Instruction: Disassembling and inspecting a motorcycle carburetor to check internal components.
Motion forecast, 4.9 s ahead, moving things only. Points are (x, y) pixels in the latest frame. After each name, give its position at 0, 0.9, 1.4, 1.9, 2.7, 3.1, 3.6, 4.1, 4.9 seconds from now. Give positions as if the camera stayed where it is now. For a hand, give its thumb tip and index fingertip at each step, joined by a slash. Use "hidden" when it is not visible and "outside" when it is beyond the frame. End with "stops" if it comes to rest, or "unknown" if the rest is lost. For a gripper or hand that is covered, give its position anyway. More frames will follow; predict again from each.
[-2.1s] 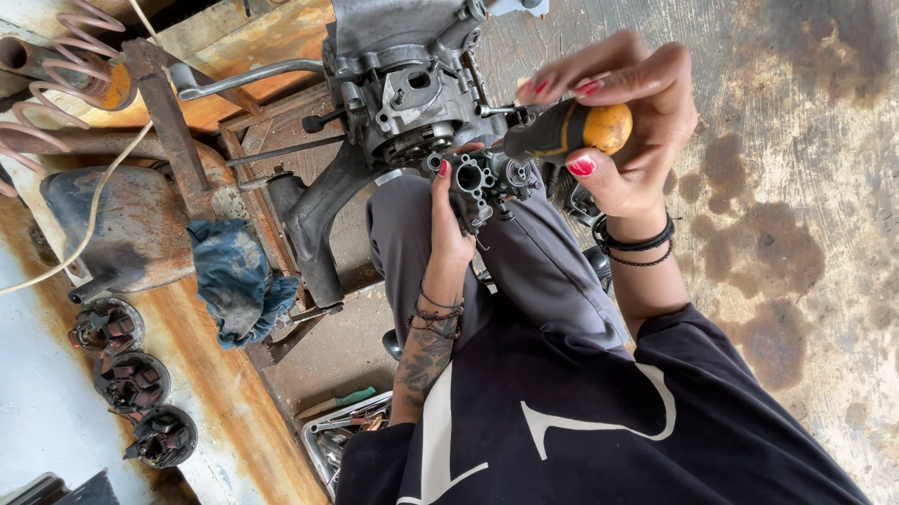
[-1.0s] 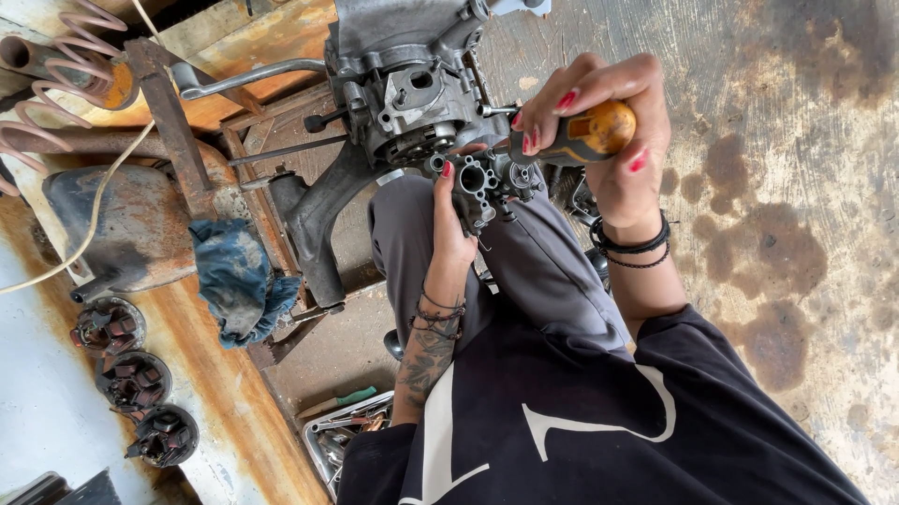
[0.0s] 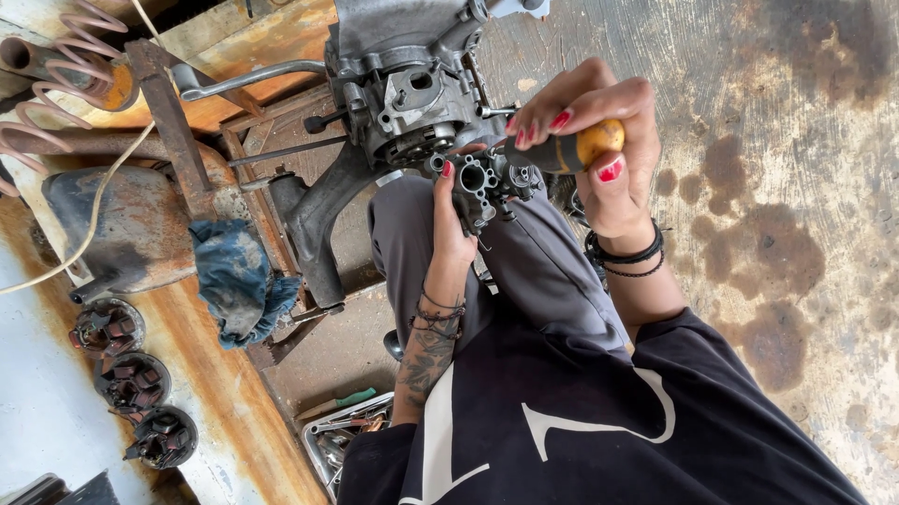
grey metal carburetor: (485, 187) (482, 191) (532, 245) (528, 260) (516, 198) (526, 160) (503, 149) (522, 157) (523, 155)
black and orange screwdriver: (559, 150) (597, 187) (665, 262) (662, 313) (771, 202) outside outside (595, 14) (607, 18)
left hand: (450, 164)/(480, 148) (446, 171)/(479, 151) (499, 223)/(527, 209) (492, 254)/(517, 222) (466, 202)/(479, 161) (478, 149)/(508, 114) (460, 147)/(482, 106) (473, 155)/(497, 118) (475, 148)/(500, 113)
right hand: (605, 153)/(574, 119) (619, 246)/(623, 162) (675, 303)/(699, 243) (649, 344)/(684, 300) (839, 234)/(895, 140) outside outside (584, 5)/outside (607, 11)/outside

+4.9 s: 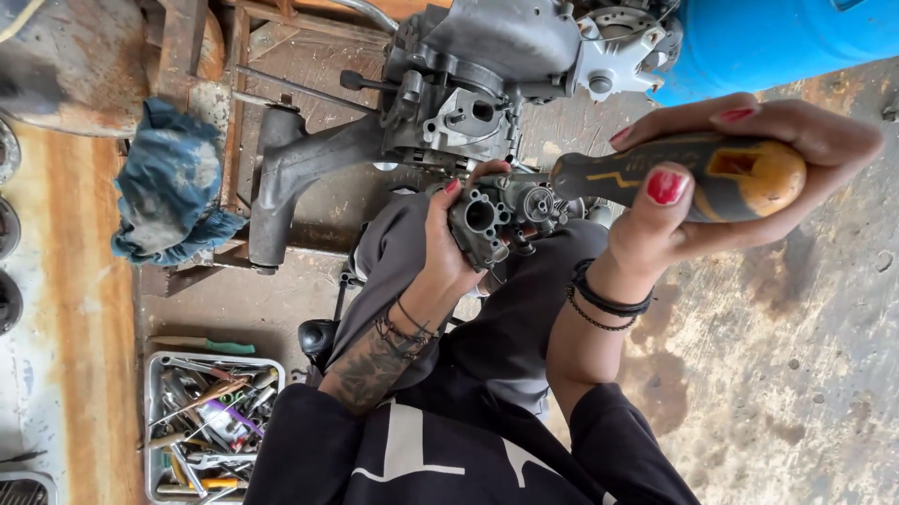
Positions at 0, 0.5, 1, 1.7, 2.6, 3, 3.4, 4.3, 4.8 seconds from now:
black and orange screwdriver: (663, 178) (644, 177) (658, 192) (651, 177) (655, 175) (653, 177) (650, 169) (622, 169) (601, 185)
right hand: (669, 176)/(758, 115) (632, 180)/(716, 130) (665, 214)/(745, 152) (672, 201)/(731, 132) (693, 184)/(736, 127) (693, 180)/(733, 131) (753, 219)/(723, 112) (675, 196)/(715, 131) (624, 215)/(680, 154)

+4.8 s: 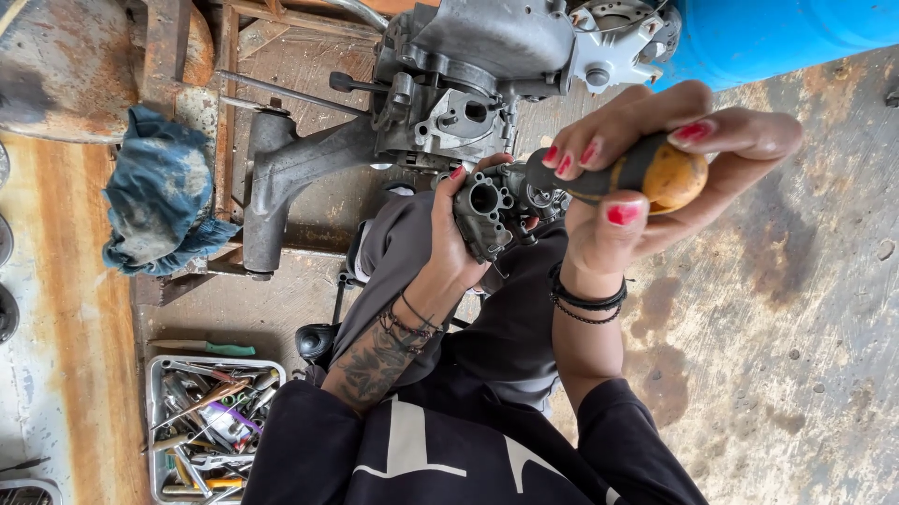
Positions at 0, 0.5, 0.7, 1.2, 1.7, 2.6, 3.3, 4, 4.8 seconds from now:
black and orange screwdriver: (608, 173) (600, 176) (613, 173) (642, 179) (638, 194) (618, 183) (630, 181) (612, 174) (617, 171)
left hand: (465, 169)/(510, 155) (466, 169)/(514, 154) (468, 169)/(516, 157) (467, 170)/(515, 159) (466, 174)/(495, 179) (469, 171)/(505, 177) (469, 173)/(511, 170) (468, 174)/(511, 174) (474, 174)/(519, 165)
right hand: (634, 204)/(691, 138) (583, 213)/(659, 138) (686, 226)/(671, 124) (685, 227)/(669, 138) (607, 231)/(685, 156) (673, 216)/(604, 151) (685, 207)/(632, 141) (658, 201)/(609, 136) (643, 197)/(637, 141)

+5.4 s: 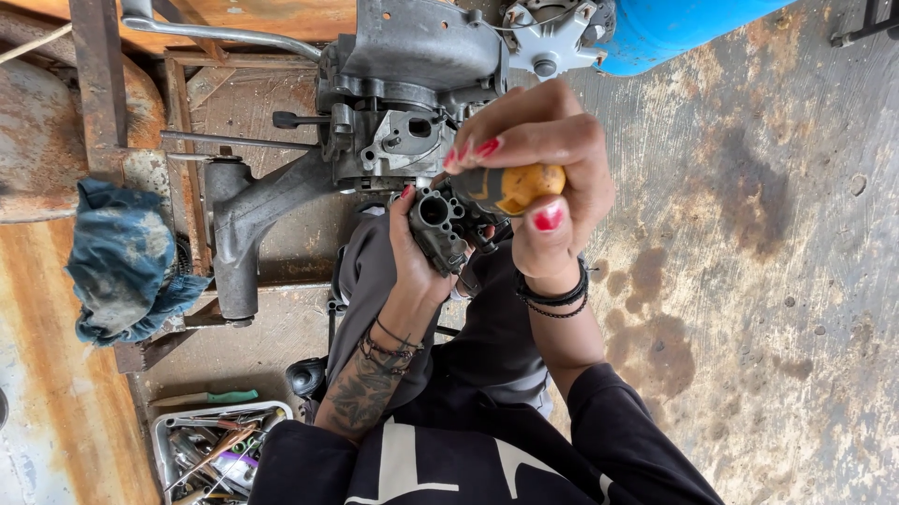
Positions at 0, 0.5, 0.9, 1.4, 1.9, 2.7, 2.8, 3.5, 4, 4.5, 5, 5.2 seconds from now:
black and orange screwdriver: (499, 187) (523, 185) (501, 186) (529, 183) (513, 178) (585, 187) (592, 188) (596, 193) (595, 190) (602, 195) (594, 197) (590, 191)
right hand: (540, 202)/(502, 157) (511, 204)/(567, 140) (558, 189)/(508, 151) (539, 222)/(559, 138) (565, 186)/(531, 135) (701, 171)/(626, 183) (723, 174)/(636, 193) (726, 181)/(646, 208) (730, 179)/(646, 204) (744, 190)/(656, 210) (717, 190)/(637, 217) (714, 189)/(624, 204)

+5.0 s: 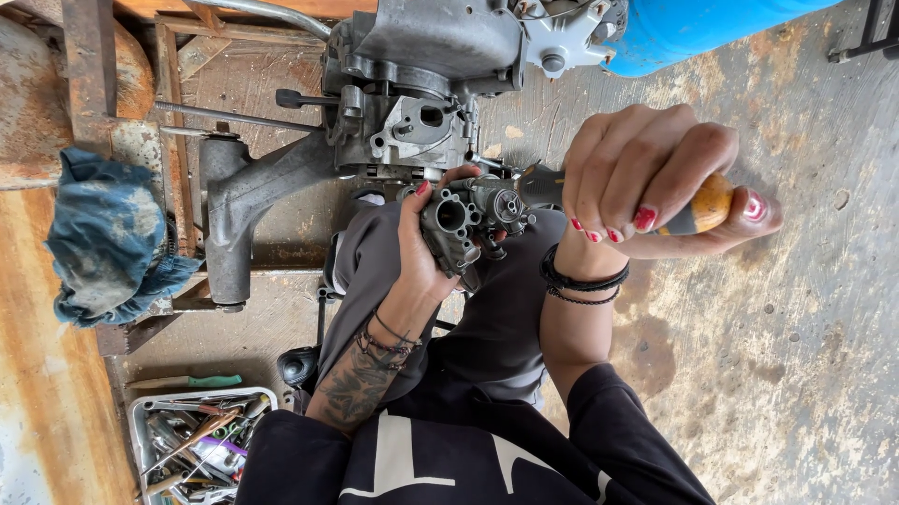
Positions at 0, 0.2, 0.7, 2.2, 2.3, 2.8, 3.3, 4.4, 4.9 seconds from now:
black and orange screwdriver: (621, 195) (618, 189) (609, 145) (601, 141) (603, 139) (593, 139) (599, 173) (602, 203) (598, 196)
left hand: (429, 183)/(477, 169) (435, 185)/(478, 171) (447, 190)/(477, 172) (446, 185)/(482, 169) (444, 186)/(481, 170) (444, 188)/(472, 169) (436, 188)/(476, 172) (434, 193)/(474, 177) (434, 194)/(473, 178)
right hand: (747, 194)/(663, 217) (745, 193)/(652, 203) (732, 132)/(652, 106) (681, 106)/(640, 103) (679, 101)/(640, 100) (668, 99)/(630, 96) (739, 149)/(639, 158) (754, 222)/(681, 211) (697, 182)/(676, 179)

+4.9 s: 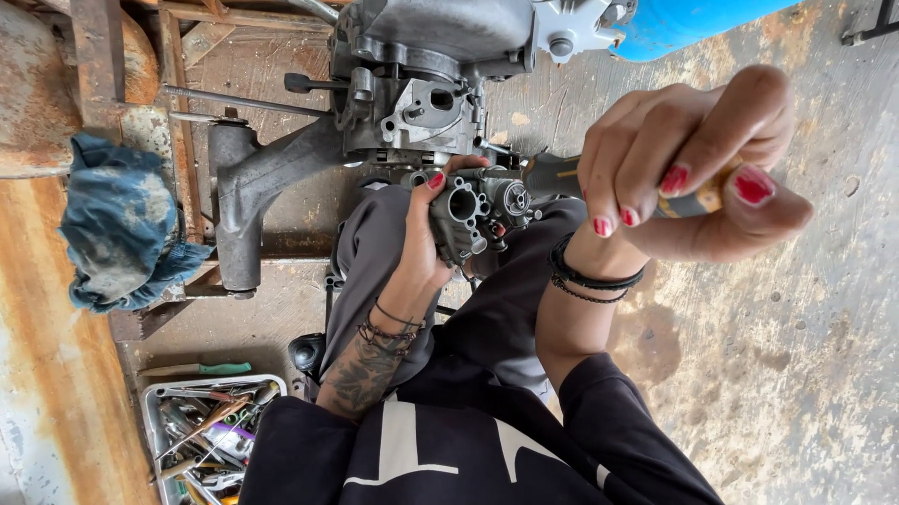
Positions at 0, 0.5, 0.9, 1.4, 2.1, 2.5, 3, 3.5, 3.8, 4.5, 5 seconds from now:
black and orange screwdriver: (618, 182) (604, 184) (633, 165) (609, 164) (691, 177) (643, 181) (639, 188) (626, 168) (622, 153) (621, 160) (620, 143)
right hand: (727, 168)/(705, 165) (696, 175)/(666, 169) (816, 165)/(681, 190) (734, 157)/(633, 171) (886, 172)/(773, 182) (800, 163)/(694, 195) (792, 177)/(690, 212) (774, 150)/(669, 168) (761, 122)/(654, 138) (758, 136)/(657, 161) (761, 93)/(662, 123)

